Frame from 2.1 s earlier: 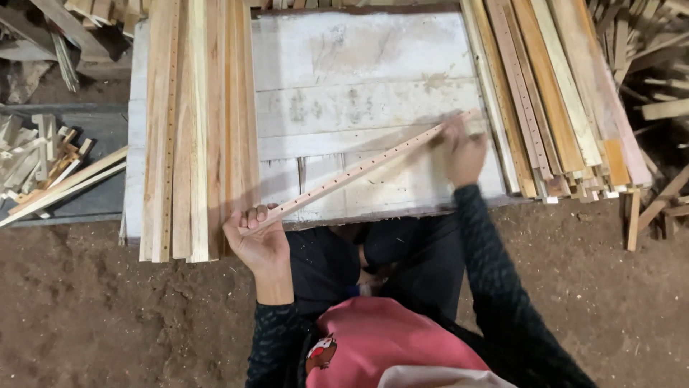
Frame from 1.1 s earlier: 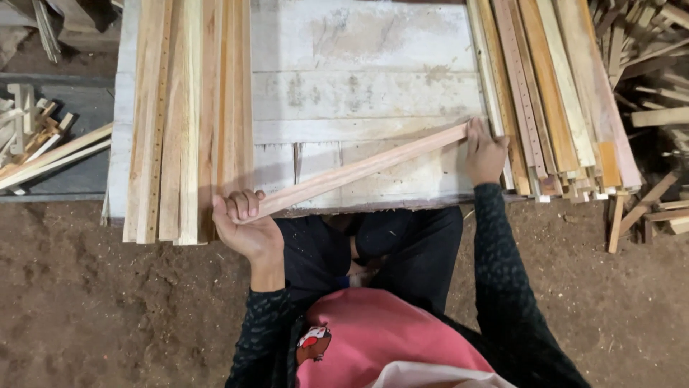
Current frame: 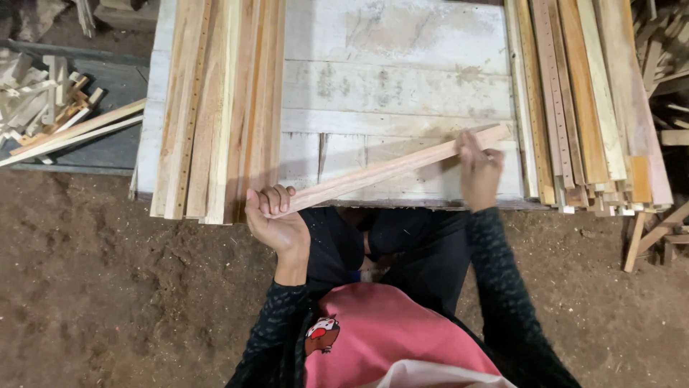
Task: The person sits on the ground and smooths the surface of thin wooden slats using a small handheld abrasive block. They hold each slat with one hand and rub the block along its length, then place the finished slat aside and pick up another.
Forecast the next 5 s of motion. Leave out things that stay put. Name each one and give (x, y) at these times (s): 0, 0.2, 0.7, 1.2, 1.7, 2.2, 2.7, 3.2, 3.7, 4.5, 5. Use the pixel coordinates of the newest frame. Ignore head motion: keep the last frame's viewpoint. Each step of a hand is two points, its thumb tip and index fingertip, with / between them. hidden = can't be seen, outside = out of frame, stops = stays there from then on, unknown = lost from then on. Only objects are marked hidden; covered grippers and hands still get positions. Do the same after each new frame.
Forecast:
pale pink wooden slat: (388, 168) (384, 168) (376, 170) (381, 172) (379, 172) (391, 159) (389, 161) (391, 165) (393, 162) (392, 166) (395, 183)
brown sandpaper piece: (467, 144) (501, 129) (484, 135) (495, 134) (506, 132) (476, 135) (451, 147) (394, 165) (460, 144) (488, 182) (436, 189)
left hand: (247, 192)/(266, 216) (251, 194)/(268, 219) (249, 195)/(268, 220) (250, 197)/(267, 222) (240, 200)/(261, 213) (265, 191)/(262, 205) (264, 191)/(258, 204) (270, 195)/(261, 207) (265, 196)/(257, 208) (273, 209)/(269, 213) (307, 224)/(304, 208)
right hand: (467, 144)/(466, 136) (491, 131)/(495, 122) (475, 136)/(479, 126) (483, 132)/(491, 121) (495, 130)/(502, 128) (469, 138)/(478, 127) (456, 145)/(469, 131) (390, 176)/(395, 157) (454, 143)/(460, 129) (506, 170)/(499, 167) (443, 173)/(440, 173)

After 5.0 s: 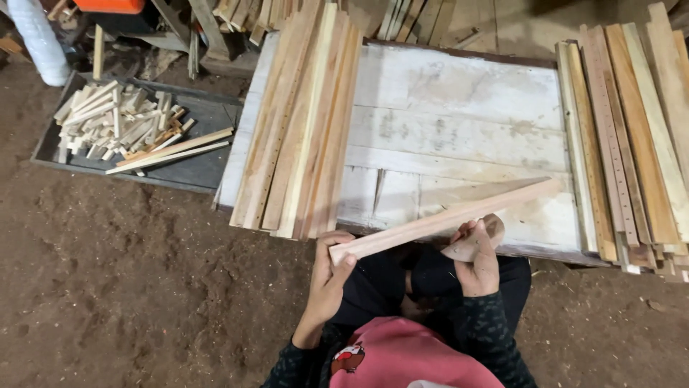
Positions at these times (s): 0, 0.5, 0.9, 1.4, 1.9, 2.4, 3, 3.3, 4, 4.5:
pale pink wooden slat: (446, 220) (388, 144) (311, 101) (321, 97) (348, 106) stops
orange wooden slat: (639, 131) (639, 131) (639, 131) (639, 131) (639, 131) (639, 131) (681, 113) (556, 177) (480, 239) (461, 219)
brown sandpaper piece: (474, 239) (421, 147) (332, 75) (340, 85) (569, 207) (645, 204) (600, 246) (605, 234) (573, 219) (553, 212)
left hand: (350, 256)/(349, 241) (338, 248)/(321, 234) (301, 210)/(279, 203) (303, 209)/(273, 200) (465, 231)/(462, 217) (648, 201)/(636, 212) (587, 211)/(573, 189) (420, 239)/(430, 215) (324, 239)/(371, 245) (296, 211)/(335, 213)
right hand: (481, 225)/(479, 224) (408, 150)/(420, 140) (319, 85)/(327, 70) (330, 94)/(337, 73) (551, 203)/(574, 187) (634, 212)/(652, 209) (587, 228)/(594, 228) (625, 223)/(609, 216) (571, 215)/(570, 203) (538, 214)/(545, 204)

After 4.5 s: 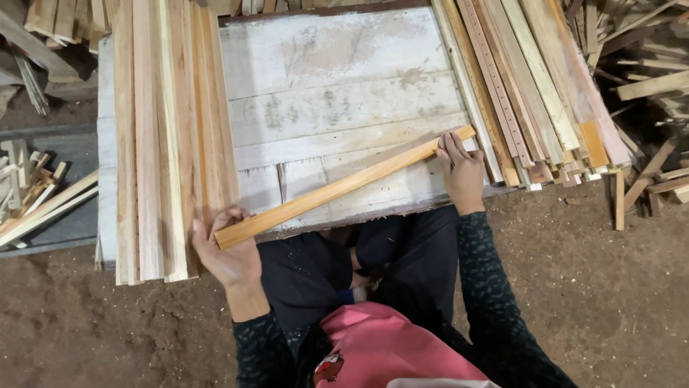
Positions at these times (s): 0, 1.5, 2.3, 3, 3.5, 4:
orange wooden slat: (347, 184) (353, 190) stops
brown sandpaper piece: (450, 144) (441, 153) (378, 185) (413, 170) (398, 178) (424, 161)
left hand: (187, 227)/(234, 214) (225, 239)/(238, 266) (228, 240)/(242, 266) (228, 240)/(243, 265) (227, 241)/(241, 267) (222, 241)/(237, 266)
right hand: (438, 151)/(442, 139) (436, 156)/(437, 145) (374, 193)/(374, 181) (399, 178)/(402, 165) (384, 186)/(387, 172) (409, 170)/(412, 156)

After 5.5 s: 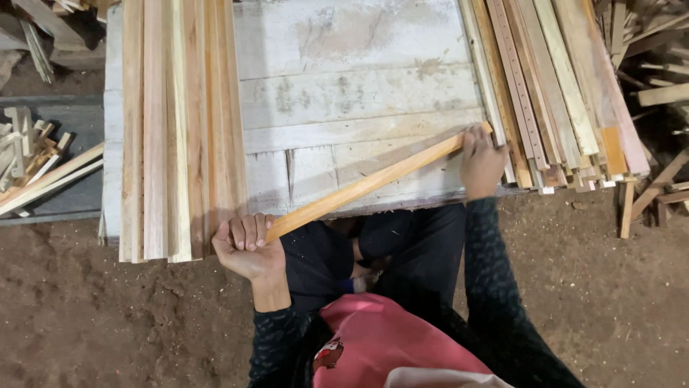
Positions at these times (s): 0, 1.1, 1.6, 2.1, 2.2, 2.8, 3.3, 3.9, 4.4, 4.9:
orange wooden slat: (368, 184) (369, 184) (371, 189) (374, 191) (374, 191) (368, 192) (352, 194) stops
brown sandpaper piece: (475, 138) (404, 175) (359, 195) (334, 206) (377, 186) (467, 149) (482, 145) (486, 143) (500, 185) (485, 157)
left hand: (228, 224)/(240, 251) (228, 225)/(239, 251) (229, 228)/(242, 252) (231, 228)/(245, 253) (231, 229)/(244, 253) (225, 228)/(238, 252) (204, 224)/(222, 233) (205, 221)/(220, 231) (207, 226)/(216, 228) (211, 225)/(220, 231)
right hand: (467, 140)/(471, 133) (402, 179)/(403, 166) (357, 203)/(358, 185) (332, 217)/(332, 199) (375, 194)/(370, 183) (457, 151)/(458, 141) (479, 137)/(483, 130) (484, 140)/(483, 140) (520, 176)/(504, 166) (476, 161)/(475, 143)

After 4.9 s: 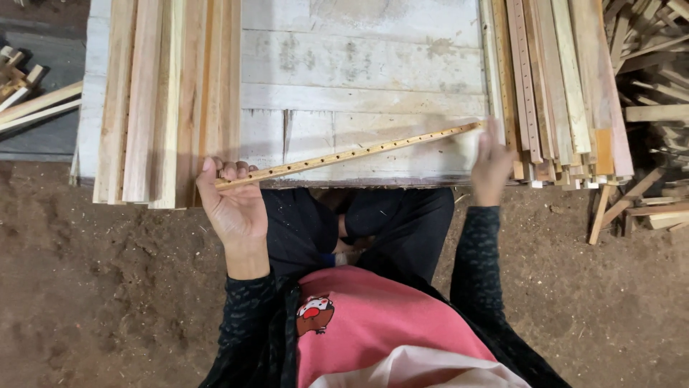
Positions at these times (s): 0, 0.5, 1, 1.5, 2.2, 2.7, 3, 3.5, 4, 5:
orange wooden slat: (351, 154) (360, 160) (365, 159) (371, 160) stops
brown sandpaper piece: (487, 138) (458, 147) (461, 141) (454, 143) (401, 157) (405, 155) (396, 159) (410, 154) (423, 155) (476, 140)
left hand: (207, 163)/(216, 171) (212, 171)/(222, 190) (222, 173)/(226, 191) (232, 167)/(231, 192) (238, 171)/(236, 194) (236, 173)/(233, 189) (234, 175)/(231, 193) stops
right hand: (477, 141)/(480, 123) (459, 144)/(460, 134) (453, 148)/(455, 134) (444, 149)/(447, 135) (390, 161)/(393, 147) (391, 162)/(394, 148) (383, 173)/(386, 155) (402, 163)/(402, 149) (415, 161)/(416, 147) (468, 137)/(475, 130)

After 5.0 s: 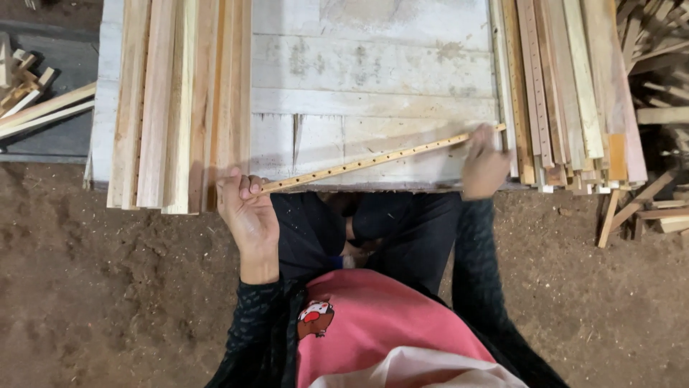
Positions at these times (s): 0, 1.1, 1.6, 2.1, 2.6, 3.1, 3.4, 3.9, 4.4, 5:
orange wooden slat: (375, 161) (362, 172) (367, 174) (372, 169) (375, 169) stops
brown sandpaper piece: (480, 139) (521, 156) (492, 144) (464, 147) (488, 147) (466, 156) (405, 168) (418, 165) (415, 165) (437, 160)
left hand: (236, 174)/(231, 195) (199, 188)/(227, 196) (222, 186)/(233, 215) (230, 181)/(239, 209) (230, 180)/(240, 208) (231, 183)/(242, 209) (228, 184)/(241, 209) stops
right hand: (472, 136)/(480, 130) (524, 148)/(516, 142) (483, 146)/(488, 136) (462, 150)/(465, 139) (478, 153)/(483, 142) (455, 159)/(458, 146) (403, 175)/(404, 161) (405, 172)/(409, 157) (403, 171)/(406, 157) (430, 165)/(434, 153)

